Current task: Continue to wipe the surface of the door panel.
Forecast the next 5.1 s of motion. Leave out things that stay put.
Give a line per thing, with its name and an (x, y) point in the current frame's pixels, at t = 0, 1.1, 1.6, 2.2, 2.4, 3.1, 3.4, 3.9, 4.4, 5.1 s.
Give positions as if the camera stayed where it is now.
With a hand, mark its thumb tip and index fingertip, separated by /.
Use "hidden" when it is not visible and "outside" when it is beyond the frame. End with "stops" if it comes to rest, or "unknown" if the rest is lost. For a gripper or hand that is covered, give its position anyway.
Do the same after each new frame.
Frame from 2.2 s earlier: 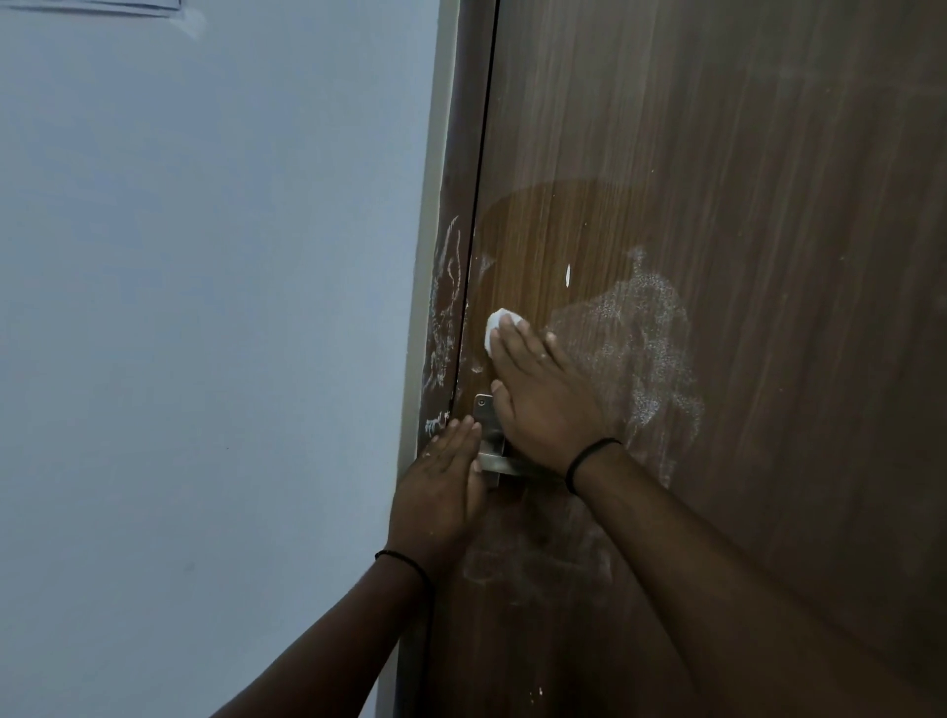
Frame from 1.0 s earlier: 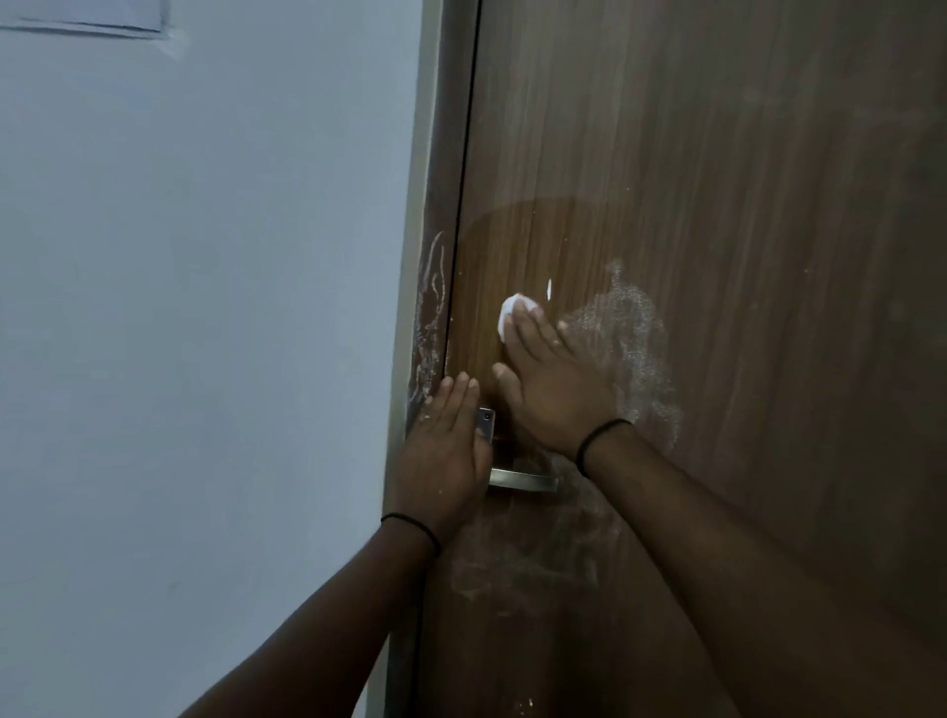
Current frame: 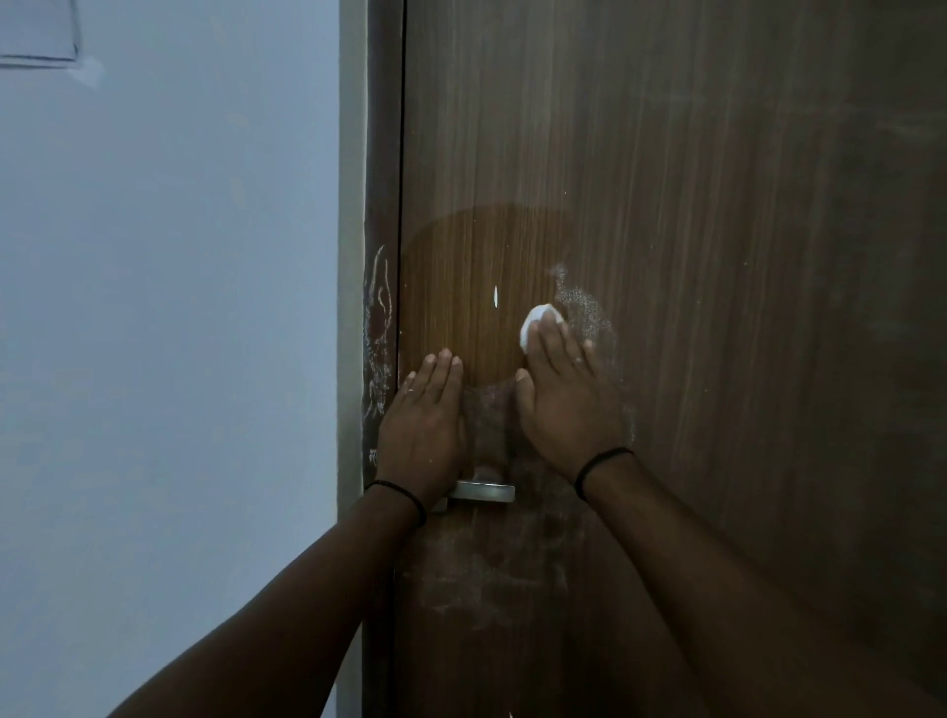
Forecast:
white cleaning wipe: (539, 324) (542, 251) (564, 296) (600, 322) (553, 344) (608, 337) (614, 375) (564, 380) (532, 369) (460, 403)
left hand: (461, 404)/(453, 359) (476, 360)/(471, 312) (478, 362)/(472, 313) (472, 363)/(472, 313) (476, 368)/(474, 314) (472, 379)/(469, 325) (477, 388)/(469, 335) (466, 401)/(464, 350) (428, 436)/(425, 375) (424, 444)/(420, 391)
right hand: (527, 371)/(541, 320) (523, 301)/(539, 250) (553, 349)/(563, 295) (583, 369)/(602, 321) (542, 399)/(550, 345) (589, 386)/(609, 338) (603, 425)/(615, 372) (559, 430)/(566, 377) (521, 420)/(532, 368) (457, 454)/(456, 405)

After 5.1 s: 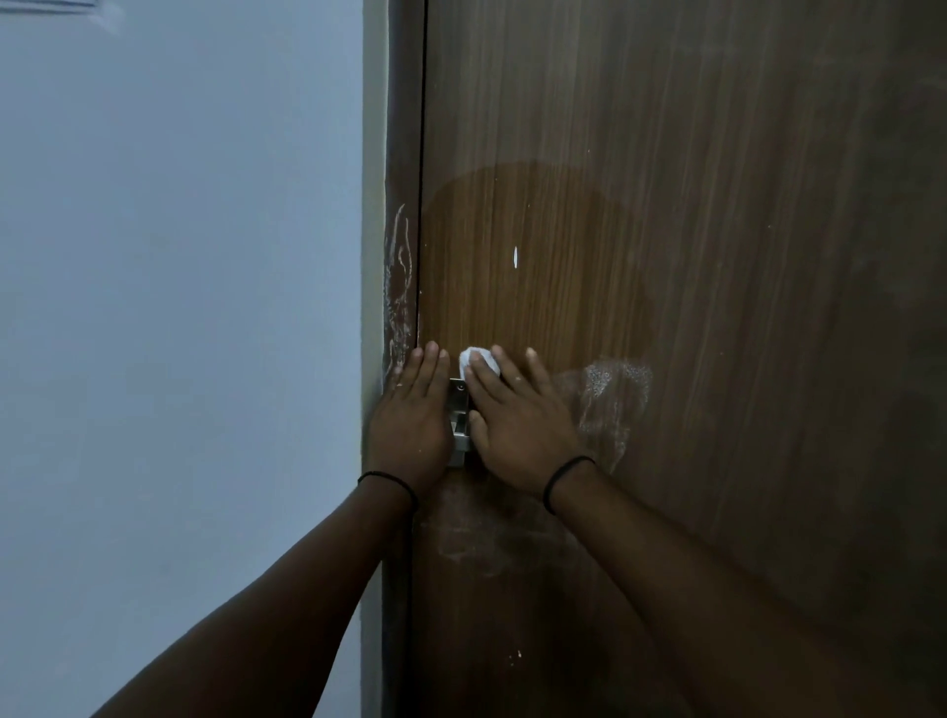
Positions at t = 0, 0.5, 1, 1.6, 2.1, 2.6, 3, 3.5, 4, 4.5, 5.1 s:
white cleaning wipe: (478, 363) (517, 398) (571, 394) (643, 363) (640, 363) (624, 386) (603, 399) (522, 399) (482, 410) (508, 423) (581, 461)
left hand: (442, 402)/(438, 351) (460, 399)/(451, 346) (490, 401)/(494, 349) (500, 396)/(499, 347) (493, 400)/(494, 349) (480, 414)/(479, 363) (465, 419)/(458, 372) (475, 434)/(446, 381) (470, 426)/(445, 378) (476, 422)/(451, 375) (516, 419)/(488, 373)
right hand: (475, 411)/(474, 365) (513, 434)/(514, 396) (569, 430)/(568, 390) (630, 404)/(642, 362) (619, 401)/(642, 358) (609, 431)/(625, 384) (588, 449)/(604, 398) (525, 457)/(525, 399) (474, 476)/(481, 415) (488, 487)/(506, 426) (566, 515)/(582, 461)

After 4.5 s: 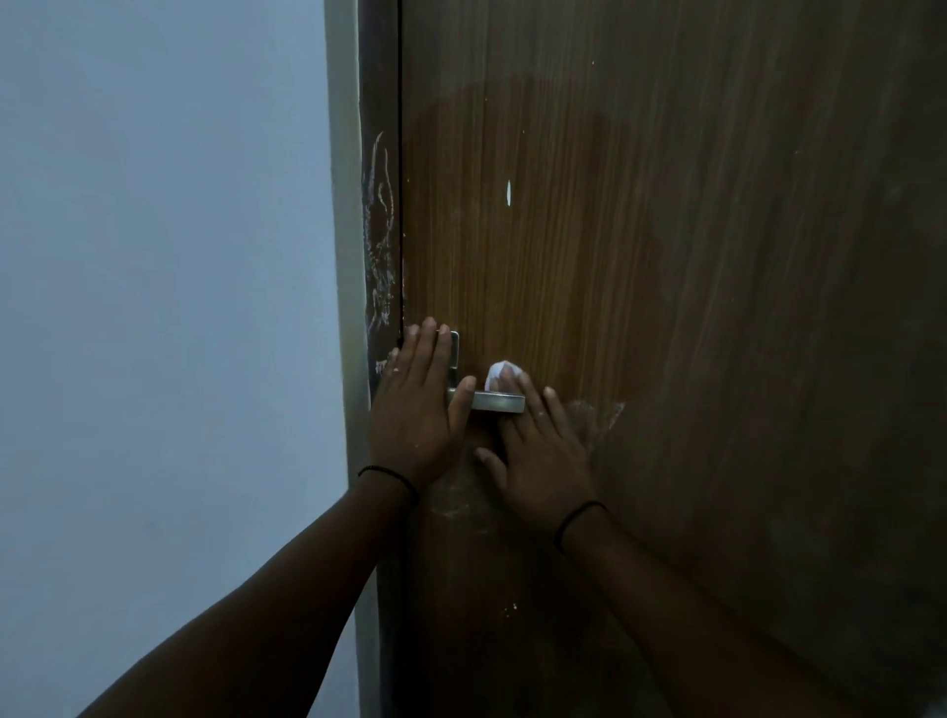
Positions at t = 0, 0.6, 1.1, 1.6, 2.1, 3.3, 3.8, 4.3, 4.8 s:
white cleaning wipe: (503, 378) (580, 416) (627, 407) (612, 433) (571, 415) (563, 481) (607, 469) (625, 457) (594, 499)
left hand: (467, 376)/(441, 327) (510, 372)/(480, 324) (511, 373)/(479, 326) (469, 444)/(447, 393) (463, 505)/(437, 455) (461, 541)/(455, 530) (481, 536)/(476, 534) (538, 477)/(539, 444) (504, 531)/(494, 535)
right hand: (482, 444)/(500, 380) (563, 472)/(581, 417) (601, 461)/(628, 408) (582, 483)/(610, 431) (536, 467)/(571, 415) (548, 536)/(564, 482) (584, 518)/(608, 470) (603, 507)/(627, 458) (565, 545)/(595, 500)

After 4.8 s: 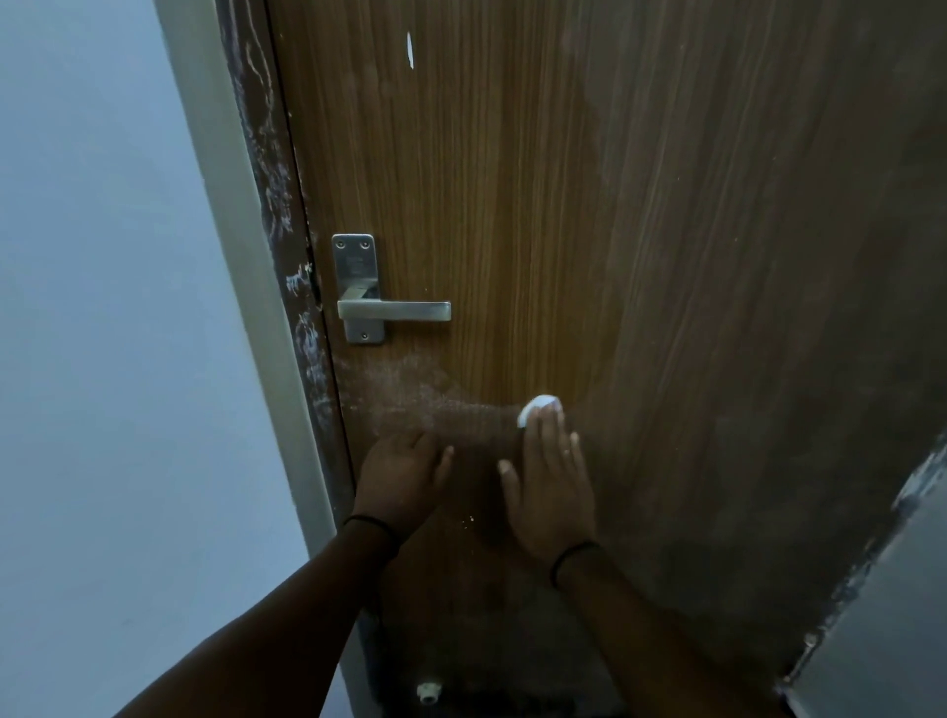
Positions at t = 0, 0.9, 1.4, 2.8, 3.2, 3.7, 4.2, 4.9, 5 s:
white cleaning wipe: (539, 410) (476, 414) (475, 419) (403, 406) (414, 415) (438, 374) (386, 374) (336, 385) (348, 409)
left hand: (447, 448)/(439, 453) (415, 453)/(415, 456) (418, 468)/(411, 483) (378, 486)/(381, 503) (387, 476)/(389, 500) (384, 445)/(387, 476) (372, 453)/(377, 475) (383, 485)/(379, 492) (378, 481)/(375, 487)
right hand: (509, 457)/(540, 411) (449, 464)/(475, 418) (455, 470)/(479, 421) (392, 463)/(406, 406) (412, 468)/(419, 413) (425, 426)/(443, 374) (381, 427)/(392, 371) (329, 441)/(337, 383) (347, 458)/(350, 406)

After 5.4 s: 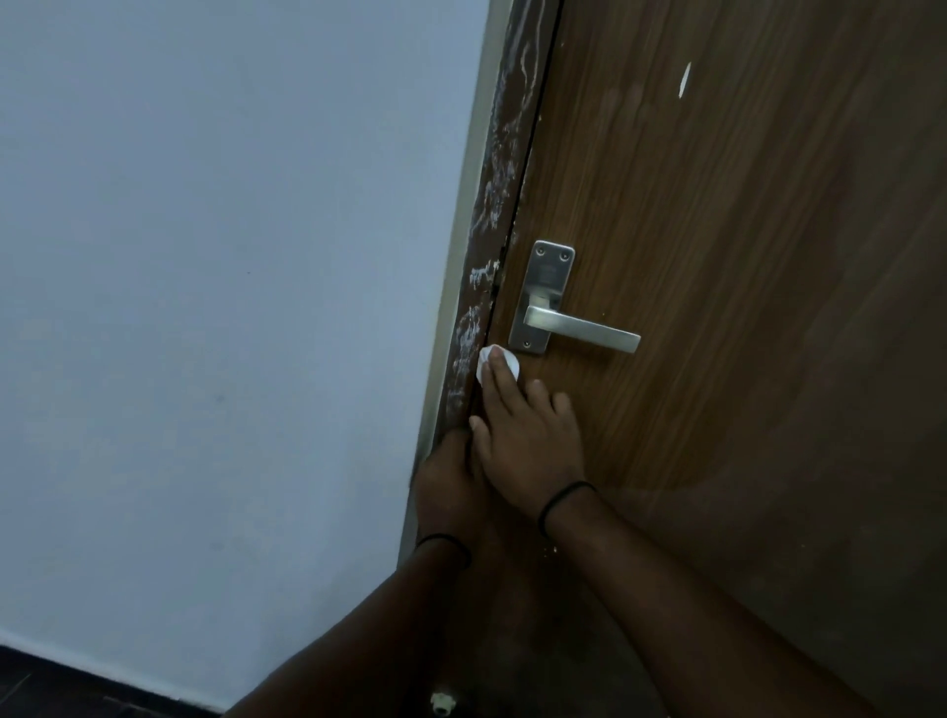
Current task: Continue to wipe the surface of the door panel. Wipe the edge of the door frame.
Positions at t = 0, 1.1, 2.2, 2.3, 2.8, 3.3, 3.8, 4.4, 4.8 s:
white cleaning wipe: (497, 364) (497, 329) (536, 197) (546, 153) (545, 182) (554, 100) (548, 15) (512, 39) (493, 169)
left hand: (480, 436)/(481, 438) (513, 381)/(494, 322) (510, 253)/(525, 178) (517, 209)/(533, 128) (545, 228)/(543, 155) (546, 164)/(560, 91) (519, 156)/(530, 90) (535, 294)/(532, 252) (519, 351)/(524, 297)
right hand: (478, 417)/(495, 358) (691, 368)/(663, 365) (660, 301)/(643, 284) (662, 302)/(644, 285) (580, 205)/(567, 155) (571, 120)/(560, 106) (569, 31)/(551, 33) (533, 75)/(535, 9) (519, 179)/(502, 155)

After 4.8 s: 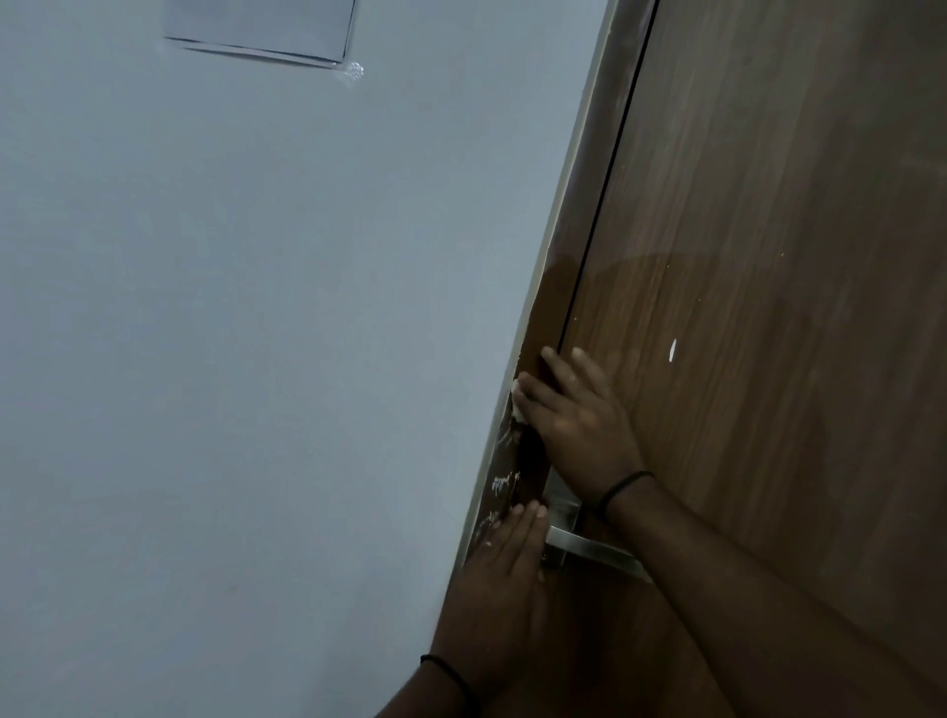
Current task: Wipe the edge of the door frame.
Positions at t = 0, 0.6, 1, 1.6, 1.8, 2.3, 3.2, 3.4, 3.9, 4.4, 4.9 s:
white cleaning wipe: (519, 401) (513, 419) (504, 441) hidden hidden hidden (471, 565) (466, 575) (466, 574) (465, 608) (483, 642)
left hand: (540, 573)/(544, 514) (530, 600)/(532, 537) (513, 649)/(515, 584) (505, 681)/(506, 610) (499, 709)/(495, 633) outside/(475, 673) outside/(479, 644) (500, 700)/(485, 635) outside/(476, 651) outside (474, 699)/(471, 654)
right hand: (541, 412)/(528, 390) (524, 430)/(518, 435) (519, 463)/(511, 468) (517, 487)/(499, 485) (506, 513)/(491, 510) (499, 554)/(482, 542) (480, 596)/(470, 586) (482, 603)/(468, 594) (469, 589)/(467, 590) (476, 629)/(475, 625) (489, 650)/(484, 647)

